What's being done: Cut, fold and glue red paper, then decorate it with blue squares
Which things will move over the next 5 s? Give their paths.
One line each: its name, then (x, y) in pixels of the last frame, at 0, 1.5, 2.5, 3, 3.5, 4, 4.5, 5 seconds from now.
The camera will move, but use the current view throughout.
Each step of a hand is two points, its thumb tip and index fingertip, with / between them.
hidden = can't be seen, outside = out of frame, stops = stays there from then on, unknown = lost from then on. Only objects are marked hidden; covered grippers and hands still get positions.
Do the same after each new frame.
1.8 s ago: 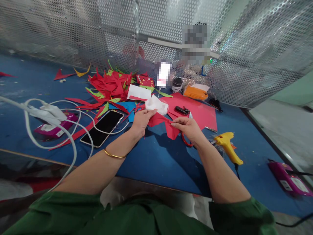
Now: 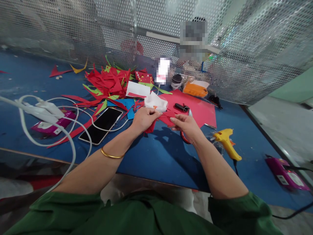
notched red paper cutout: (163, 119) (158, 122) (162, 126) (164, 130) (162, 127) (160, 124) (162, 125) (165, 119)
left hand: (162, 113)/(159, 119) (161, 110)/(159, 112) (167, 119)/(164, 123) (168, 124)/(167, 128) (166, 119)/(164, 122) (167, 115)/(164, 117) (167, 116)/(164, 117) (169, 112)/(164, 119)
right hand: (168, 120)/(170, 120) (185, 109)/(187, 122) (174, 113)/(175, 114) (169, 120)/(172, 118) (180, 108)/(176, 112) (169, 119)/(174, 119) (169, 118)/(171, 117) (165, 123)/(168, 122)

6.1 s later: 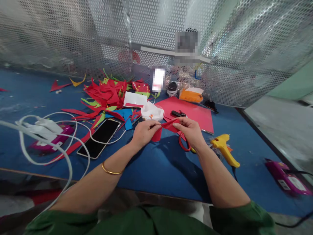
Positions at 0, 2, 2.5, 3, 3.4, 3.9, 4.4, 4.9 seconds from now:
notched red paper cutout: (164, 127) (168, 140) (168, 138) (169, 140) (169, 141) (168, 148) (167, 149) (163, 151)
left hand: (160, 126)/(162, 127) (168, 135)/(167, 138) (167, 135)/(168, 138) unknown

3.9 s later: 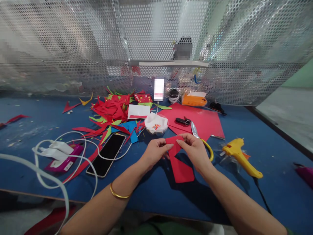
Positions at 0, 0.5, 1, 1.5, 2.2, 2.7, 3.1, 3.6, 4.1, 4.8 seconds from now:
notched red paper cutout: (176, 160) (176, 161) (172, 164) (168, 160) (165, 156) (161, 146) (161, 156) (163, 150) (170, 172) (170, 169)
white paper bowl of beads: (156, 124) (156, 124) (156, 124) (156, 124) (156, 124) (160, 122) (168, 132) (164, 129) (165, 134) (165, 134)
left hand: (177, 145)/(174, 147) (177, 143)/(171, 148) (174, 144)/(172, 147) (172, 141)/(169, 144) (176, 143)/(176, 145) (165, 135)/(167, 138) (158, 148)/(161, 153) (160, 143)/(163, 147) (145, 138)/(145, 139) (132, 135)/(132, 138)
right hand: (175, 138)/(176, 138) (177, 139)/(176, 138) (174, 142)/(173, 143) (175, 139)/(174, 143) (177, 134)/(174, 128) (165, 134)/(162, 134) (173, 147)/(167, 146) (174, 143)/(167, 137) (178, 155)/(175, 152) (187, 150)/(188, 148)

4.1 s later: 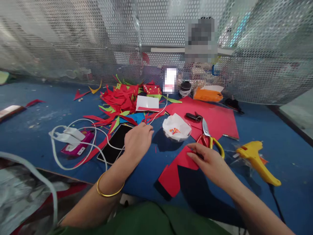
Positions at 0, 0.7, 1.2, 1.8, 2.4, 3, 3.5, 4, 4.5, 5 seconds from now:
white paper bowl of beads: (176, 129) (176, 129) (176, 129) (176, 129) (176, 129) (176, 129) (176, 129) (186, 129) (178, 128) (180, 130)
red and yellow handled scissors: (208, 137) (208, 137) (206, 135) (214, 131) (203, 130) (204, 133) (217, 129) (228, 126) (205, 133) (203, 132)
blue paper strip: (139, 119) (140, 118) (173, 114) (177, 122) (177, 138) (187, 134) (200, 127) (211, 123) (197, 134) (193, 138)
left hand: (153, 131)/(153, 132) (140, 127)/(139, 129) (157, 111)/(160, 108) (163, 116)/(162, 113) (167, 120)/(169, 112) (184, 129)/(179, 134) (178, 165)/(188, 159) (188, 142)/(183, 131) (170, 137)/(169, 140) (178, 146)/(177, 137)
right hand: (187, 152)/(184, 148) (196, 146)/(197, 145) (209, 145)/(209, 143) (212, 142)/(219, 132) (187, 136)/(190, 126) (187, 136)/(190, 128) (199, 128)/(204, 123) (207, 124)/(214, 120) (196, 134)/(198, 132) (202, 136)/(204, 132)

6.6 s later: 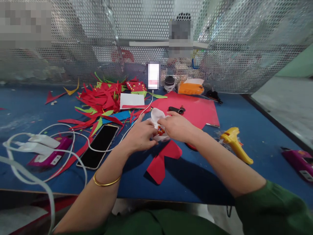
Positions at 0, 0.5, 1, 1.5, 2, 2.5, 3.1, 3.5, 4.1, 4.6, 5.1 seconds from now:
left hand: (157, 141)/(154, 140) (159, 145)/(158, 133) (162, 144)/(158, 135) (163, 144)/(159, 135) (162, 142)/(160, 134) (158, 136)/(158, 130) (154, 135)/(154, 134) (153, 136)/(153, 136) (153, 137)/(154, 136) (153, 137)/(157, 133) (155, 137)/(157, 134)
right hand: (166, 127)/(161, 127) (164, 129)/(162, 127) (163, 129)/(161, 127) (166, 128)/(164, 128) (167, 129)/(164, 131) (165, 137)/(165, 137) (164, 138)/(164, 138) (161, 127)/(162, 130) (158, 126)/(160, 130) (163, 122)/(163, 126) (163, 126)/(166, 128)

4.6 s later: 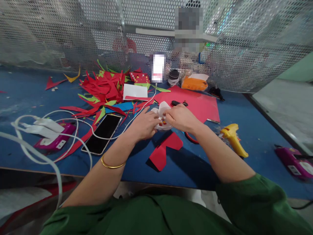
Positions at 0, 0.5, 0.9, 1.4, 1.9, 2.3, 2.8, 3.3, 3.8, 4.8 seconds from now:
blue paper strip: hidden hidden hidden hidden hidden (179, 122) (179, 122) (173, 119) (173, 120) (174, 122)
left hand: (156, 128)/(159, 125) (157, 129)/(159, 126) (159, 130)/(159, 126) (159, 126)/(158, 129) (145, 120)/(152, 124) (162, 119)/(163, 116) (155, 123)/(157, 124) (157, 125)/(157, 119) (154, 103)/(156, 103) (176, 121)/(171, 126)
right hand: (166, 114)/(165, 119) (166, 118)/(168, 121) (167, 118)/(167, 121) (164, 131)/(165, 128) (168, 126)/(165, 126) (186, 131)/(186, 130) (185, 128)/(188, 124) (177, 124)/(180, 124) (179, 122)/(176, 125) (180, 129)/(179, 126)

